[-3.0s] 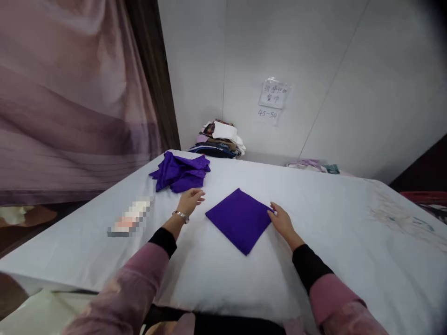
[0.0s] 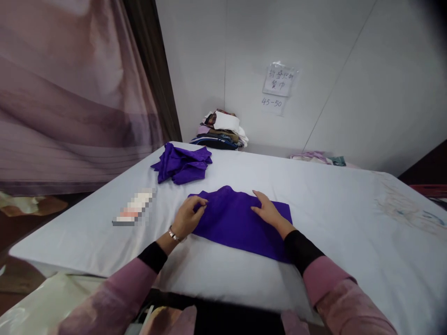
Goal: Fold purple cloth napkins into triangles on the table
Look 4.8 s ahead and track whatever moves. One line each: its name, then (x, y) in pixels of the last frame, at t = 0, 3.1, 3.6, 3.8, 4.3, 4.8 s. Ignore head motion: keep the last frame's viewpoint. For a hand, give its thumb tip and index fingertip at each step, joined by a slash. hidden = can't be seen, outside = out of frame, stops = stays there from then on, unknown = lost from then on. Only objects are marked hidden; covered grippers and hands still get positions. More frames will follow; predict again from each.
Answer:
purple cloth napkin: (237, 223) hidden (232, 233) (233, 232) (227, 229) (237, 212)

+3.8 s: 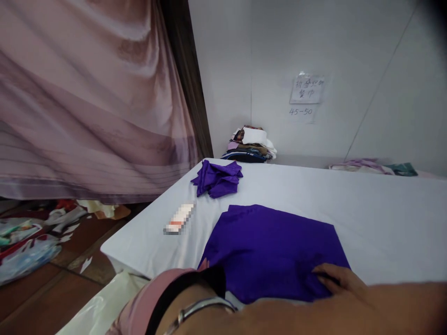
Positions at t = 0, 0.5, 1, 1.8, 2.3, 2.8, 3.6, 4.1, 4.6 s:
purple cloth napkin: (272, 251) (273, 247) (285, 229) (293, 204) (291, 226) (303, 268) (288, 228) stops
right hand: (319, 276)/(310, 274) (329, 271)/(318, 268) (329, 212)/(326, 216) (371, 241)/(356, 235) (395, 288)/(381, 282) outside (345, 219)/(342, 216) (344, 217)/(346, 213) (327, 219)/(325, 211)

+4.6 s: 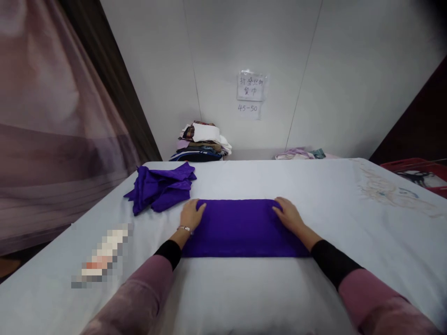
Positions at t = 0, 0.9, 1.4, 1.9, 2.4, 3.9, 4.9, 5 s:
purple cloth napkin: (242, 228) (246, 236) (246, 236) (246, 236) (247, 242) stops
left hand: (206, 206)/(202, 201) (222, 264)/(223, 237) (208, 268)/(216, 259) (193, 222)/(191, 222) (193, 214)/(192, 216) (220, 232)/(216, 217) (216, 228)/(205, 215) (215, 228)/(204, 215)
right hand: (273, 208)/(272, 200) (279, 254)/(274, 234) (293, 256)/(284, 245) (289, 245)/(285, 231) (289, 243)/(287, 231) (282, 224)/(283, 212) (280, 222)/(281, 210) (275, 225)/(275, 212)

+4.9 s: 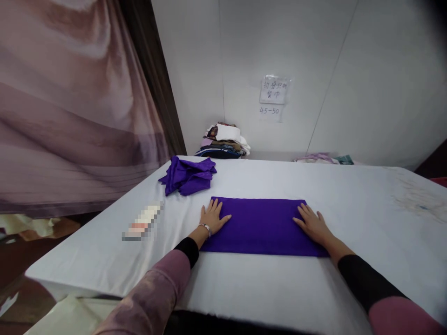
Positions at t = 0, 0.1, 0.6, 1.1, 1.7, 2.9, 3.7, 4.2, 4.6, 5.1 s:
purple cloth napkin: (260, 226) (260, 226) (260, 226) (260, 226) (260, 226) (260, 226) (260, 226) (260, 226) (271, 224) (285, 222)
left hand: (231, 215)/(222, 203) (231, 215)/(221, 203) (250, 238)/(246, 219) (251, 242)/(247, 223) (208, 234)/(201, 219) (245, 210)/(240, 200) (225, 203)/(219, 196) (212, 221)/(207, 214) unknown

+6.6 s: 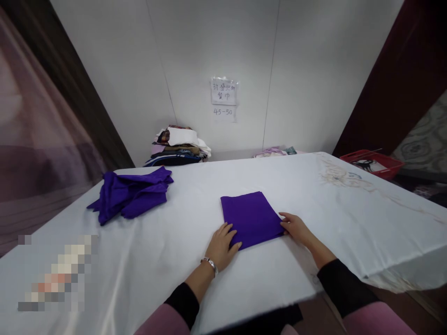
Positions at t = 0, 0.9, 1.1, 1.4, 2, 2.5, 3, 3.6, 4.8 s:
purple cloth napkin: (251, 219) (250, 217) (250, 217) (251, 219) (252, 217) (250, 216) (239, 228) (237, 238) (237, 238)
left hand: (239, 243)/(237, 231) (232, 215)/(229, 206) (231, 214)/(228, 205) (226, 205)/(224, 199) (243, 229)/(241, 221) (243, 245)/(242, 249) (203, 232)/(208, 233) (211, 237)/(209, 220) (214, 234)/(208, 221)
right hand: (281, 223)/(277, 214) (241, 261)/(234, 236) (264, 237)/(259, 223) (285, 228)/(283, 220) (295, 227)/(288, 221) (285, 233)/(278, 231) (247, 271)/(244, 273) (201, 233)/(201, 219) (267, 210)/(265, 206)

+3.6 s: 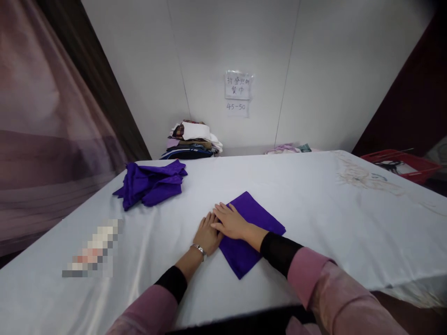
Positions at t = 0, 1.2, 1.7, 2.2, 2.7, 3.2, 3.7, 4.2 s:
purple cloth napkin: (248, 233) (248, 233) (244, 226) (244, 227) (247, 235) (235, 227) (232, 226) (231, 229)
left hand: (223, 228)/(221, 213) (226, 226)/(220, 213) (245, 269)/(246, 259) (236, 267)/(241, 265) (238, 280)/(242, 252) (232, 260)/(229, 233) (220, 261)/(217, 236) (214, 264)/(214, 244)
right hand: (214, 224)/(213, 210) (279, 207)/(277, 202) (276, 223)/(277, 219) (279, 229)/(282, 232) (276, 244)/(271, 227) (248, 220)/(241, 215) (229, 211)/(229, 212) (224, 211)/(221, 206)

